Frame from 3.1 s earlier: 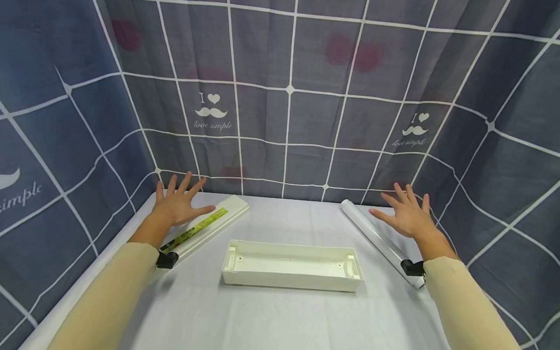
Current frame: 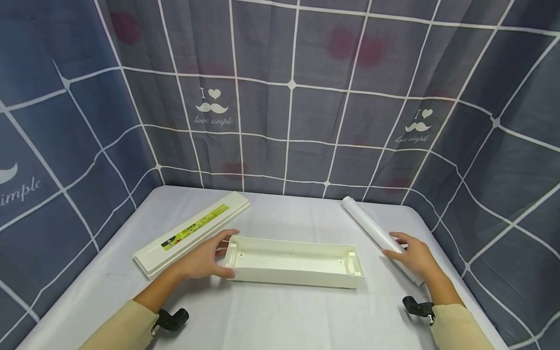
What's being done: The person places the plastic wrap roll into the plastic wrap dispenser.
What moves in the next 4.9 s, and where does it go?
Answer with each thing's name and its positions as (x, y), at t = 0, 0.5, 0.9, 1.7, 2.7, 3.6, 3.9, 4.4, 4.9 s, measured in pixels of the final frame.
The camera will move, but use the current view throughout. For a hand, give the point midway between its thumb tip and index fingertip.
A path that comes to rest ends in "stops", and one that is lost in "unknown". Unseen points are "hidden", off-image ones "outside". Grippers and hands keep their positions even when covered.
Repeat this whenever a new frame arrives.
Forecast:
white plastic wrap roll: (380, 237) (380, 237) (381, 238) (381, 238) (377, 237) (370, 230) (366, 227) (356, 225) (343, 223)
right hand: (388, 246) (390, 248) (391, 249) (391, 248) (389, 247) (382, 240) (380, 239) (372, 238) (363, 238)

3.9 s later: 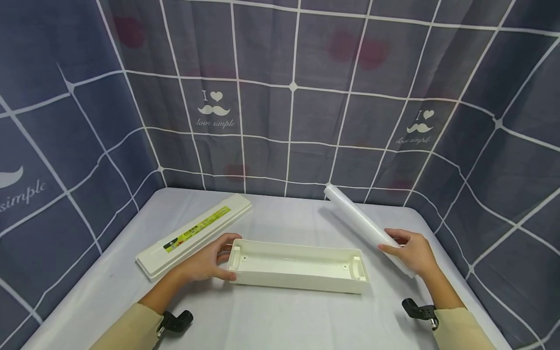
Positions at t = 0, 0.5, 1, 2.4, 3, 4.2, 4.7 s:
white plastic wrap roll: (368, 228) (358, 226) (344, 224) (319, 235) (309, 242) (297, 254) (295, 257)
right hand: (383, 241) (374, 239) (365, 240) (344, 249) (336, 254) (323, 262) (320, 263)

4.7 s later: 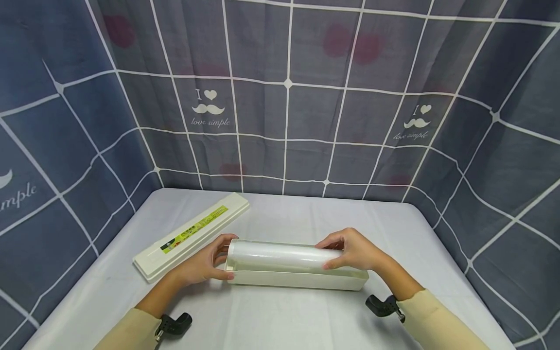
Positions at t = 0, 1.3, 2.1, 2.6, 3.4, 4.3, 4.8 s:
right hand: (318, 262) (316, 265) (318, 266) (319, 265) (319, 267) (338, 255) (354, 253)

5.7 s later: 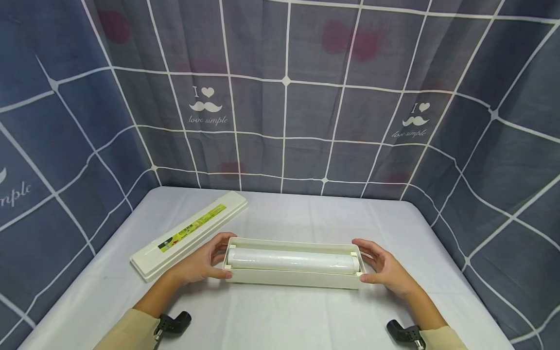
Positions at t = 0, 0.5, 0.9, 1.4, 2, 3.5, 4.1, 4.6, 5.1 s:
left hand: (230, 259) (228, 258) (219, 259) (203, 259) (185, 259) (153, 261) stops

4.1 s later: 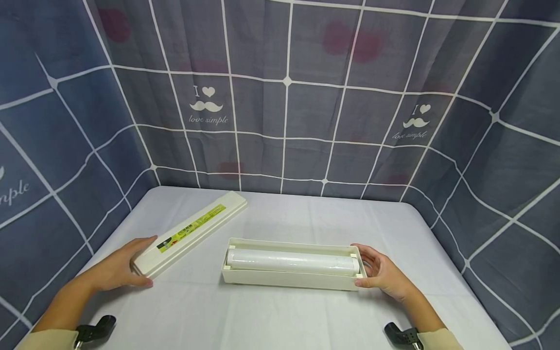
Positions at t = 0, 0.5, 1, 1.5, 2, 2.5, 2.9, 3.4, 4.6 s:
white dispenser lid with yellow-green label: (192, 230) (192, 230) (193, 230) (192, 230) (192, 229) (193, 228) (202, 225) (213, 219) (244, 209)
left hand: (149, 263) (150, 263) (151, 262) (152, 259) (152, 259) (152, 256) (159, 251) (169, 244) (198, 231)

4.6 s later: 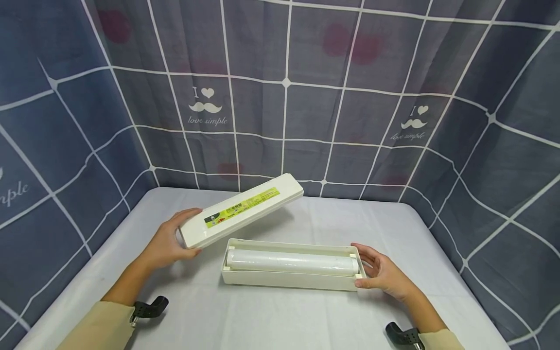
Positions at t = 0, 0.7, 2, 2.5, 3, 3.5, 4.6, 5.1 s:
white dispenser lid with yellow-green label: (243, 210) (269, 214) (289, 230) (291, 233) (292, 234) (293, 236) (292, 243) (292, 247)
left hand: (197, 232) (218, 234) (234, 244) (235, 246) (236, 246) (232, 242) (231, 246) (232, 249)
right hand: (354, 266) (351, 245) (345, 222) (342, 229) (344, 232) (346, 236) (351, 248) (352, 254)

